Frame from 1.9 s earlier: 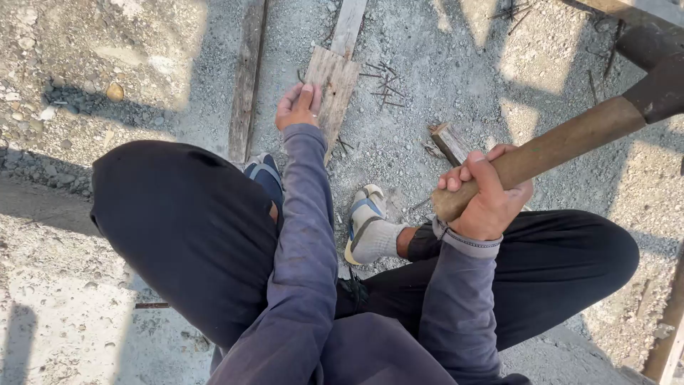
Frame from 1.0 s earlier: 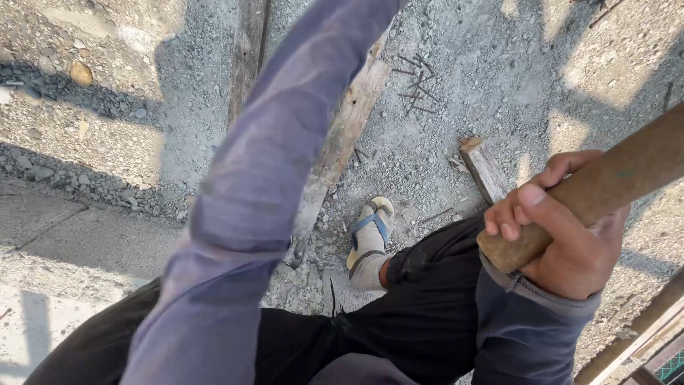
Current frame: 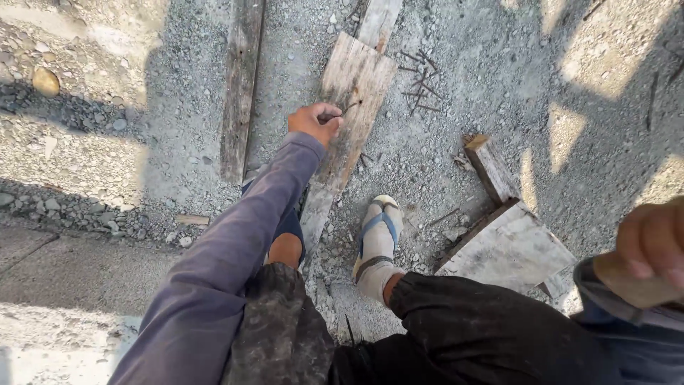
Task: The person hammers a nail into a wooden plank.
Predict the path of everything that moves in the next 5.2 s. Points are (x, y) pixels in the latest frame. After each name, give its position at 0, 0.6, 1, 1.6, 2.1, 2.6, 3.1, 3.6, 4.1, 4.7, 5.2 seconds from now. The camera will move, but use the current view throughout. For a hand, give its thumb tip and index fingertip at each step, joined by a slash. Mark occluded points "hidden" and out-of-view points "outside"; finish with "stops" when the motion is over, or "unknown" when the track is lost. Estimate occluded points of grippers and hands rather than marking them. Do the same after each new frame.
claw hammer with wooden handle: (652, 280) (394, 123) (387, 135) (402, 128) (385, 125) (393, 112) (405, 106) (378, 123) (416, 137) (397, 135) (403, 150)
bent rusty nail: (346, 109) (344, 94) (348, 97) (351, 99) (347, 102) (346, 98) (344, 97) (343, 101) (326, 100) (335, 99) (343, 98)
short wide weathered board: (348, 107) (348, 107) (348, 107) (348, 107) (348, 107) (348, 107) (348, 107) (348, 107) (357, 106) (336, 76) (274, 44)
left hand: (338, 124)/(338, 115) (344, 115)/(345, 108) (348, 119)/(346, 111) (350, 121)/(349, 116) (350, 123)/(348, 119) (350, 122)/(347, 119) (349, 126)/(345, 123) (348, 127)/(346, 125) (332, 126)/(326, 123) (315, 95)/(309, 96) (282, 64)/(278, 63)
right hand: (677, 260)/outside (374, 140)/(383, 148) (377, 145)/(383, 159) (396, 137)/(396, 142) (373, 139)/(382, 136) (390, 128)/(380, 120) (398, 123)/(387, 140) (371, 142)/(384, 133) (394, 154)/(406, 141) (374, 157)/(387, 146) (386, 172)/(394, 158)

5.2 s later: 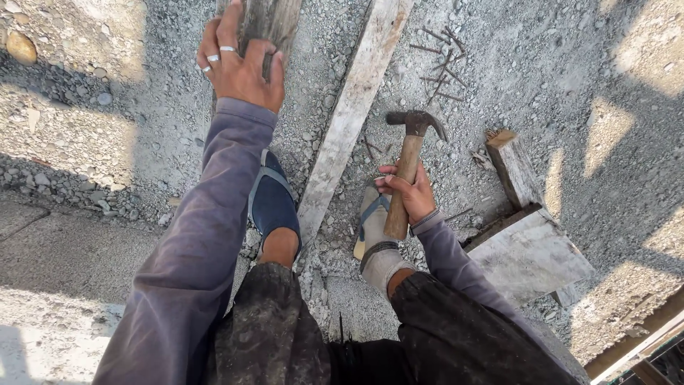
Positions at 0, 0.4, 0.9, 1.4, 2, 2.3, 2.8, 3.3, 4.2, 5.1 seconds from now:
claw hammer with wooden handle: (409, 156) (413, 159) (410, 159) (397, 158) (393, 147) (394, 155) (392, 165) (396, 160) (387, 146) (388, 144)
short wide weathered board: (265, 27) (259, 64) stops
left hand: (276, 56)/(271, 56) (353, 128)/(351, 125) (343, 128)/(338, 126) (344, 128)/(337, 126) (339, 126)/(329, 121) (298, 146)/(344, 146) (337, 170)/(362, 174) (355, 142)/(347, 130) (345, 129)/(342, 128) (345, 129)/(343, 126)
right hand: (389, 180)/(398, 163) (393, 176)/(401, 167) (395, 182)/(407, 169) (380, 173)/(387, 174) (380, 178)/(395, 169) (377, 186)/(392, 186) (379, 192)/(393, 183) (380, 189)/(391, 187) (374, 173)/(382, 166) (373, 170)/(387, 161)

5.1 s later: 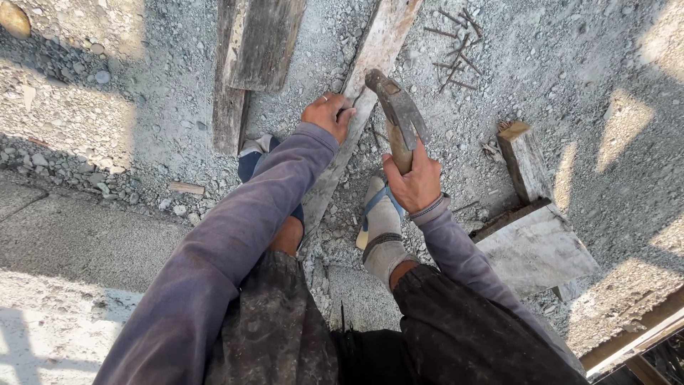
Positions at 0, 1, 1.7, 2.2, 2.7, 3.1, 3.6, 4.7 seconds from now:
left hand: (351, 110)/(349, 107) (350, 109)/(347, 107) (355, 171)/(359, 185) (352, 194)/(356, 205) (348, 200)/(352, 213) (353, 200)/(353, 213) (356, 203)/(361, 211) (417, 285)/(376, 306)

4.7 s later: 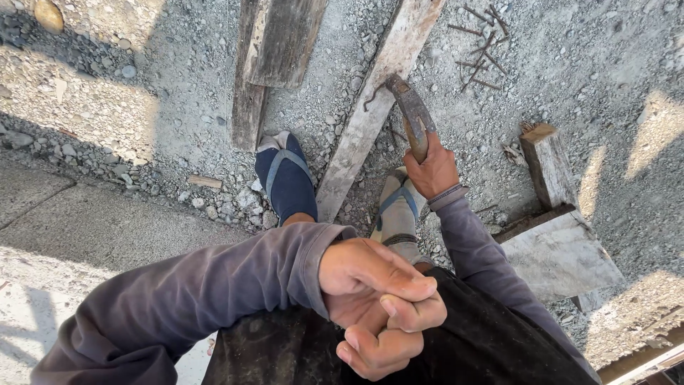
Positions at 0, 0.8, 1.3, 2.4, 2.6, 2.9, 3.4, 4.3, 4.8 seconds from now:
claw hammer with wooden handle: (414, 120) (414, 119) (414, 119) (414, 116) (413, 117) (417, 115) (416, 116) (428, 125) (430, 120)
bent rusty nail: (373, 97) (373, 97) (373, 97) (373, 97) (373, 97) (375, 91) (375, 94) (381, 96) (388, 79)
left hand: (425, 285)/(382, 304) (414, 300)/(385, 321) (413, 297)/(401, 322) (404, 161)/(416, 186) (384, 132)/(372, 124) (373, 106)/(356, 81) (375, 103)/(368, 83) (364, 86)/(377, 83) (378, 90)/(373, 84)

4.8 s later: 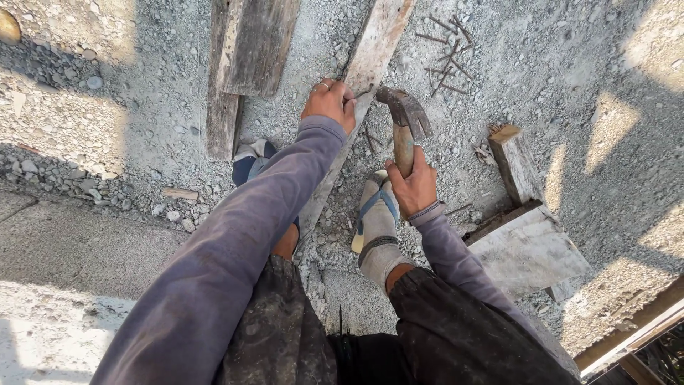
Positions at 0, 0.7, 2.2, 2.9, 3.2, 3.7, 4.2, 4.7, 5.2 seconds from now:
claw hammer with wooden handle: (404, 134) (407, 124) (444, 149) (409, 122) (403, 122) (412, 123) (414, 119) (419, 136) (389, 123)
right hand: (385, 163)/(400, 157) (386, 150)/(400, 145) (405, 155)/(411, 158) (398, 146)/(404, 147) (397, 158)/(407, 143) (396, 158)/(407, 149) (395, 153)/(405, 138) (397, 160)/(407, 140) (383, 154)/(392, 143)

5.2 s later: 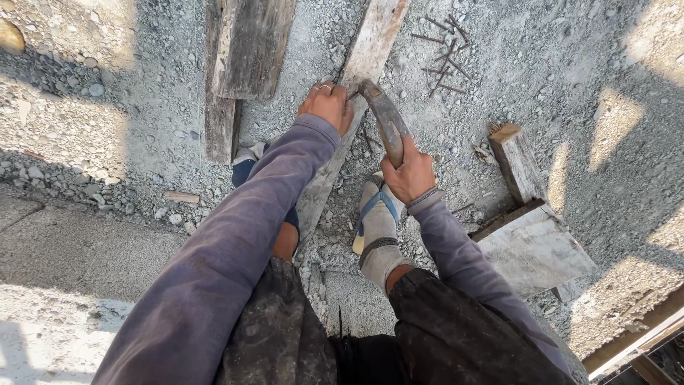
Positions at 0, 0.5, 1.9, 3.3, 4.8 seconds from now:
claw hammer with wooden handle: (388, 125) (395, 128) (396, 135) (389, 134) (419, 147)
left hand: (346, 105)/(338, 102) (345, 103)/(337, 100) (344, 119)/(342, 115) (346, 112)/(338, 108) (347, 109)/(338, 106)
right hand: (382, 156)/(391, 145) (395, 152)/(400, 147) (385, 169)/(394, 167) (381, 166)/(391, 159) (395, 161)/(394, 162)

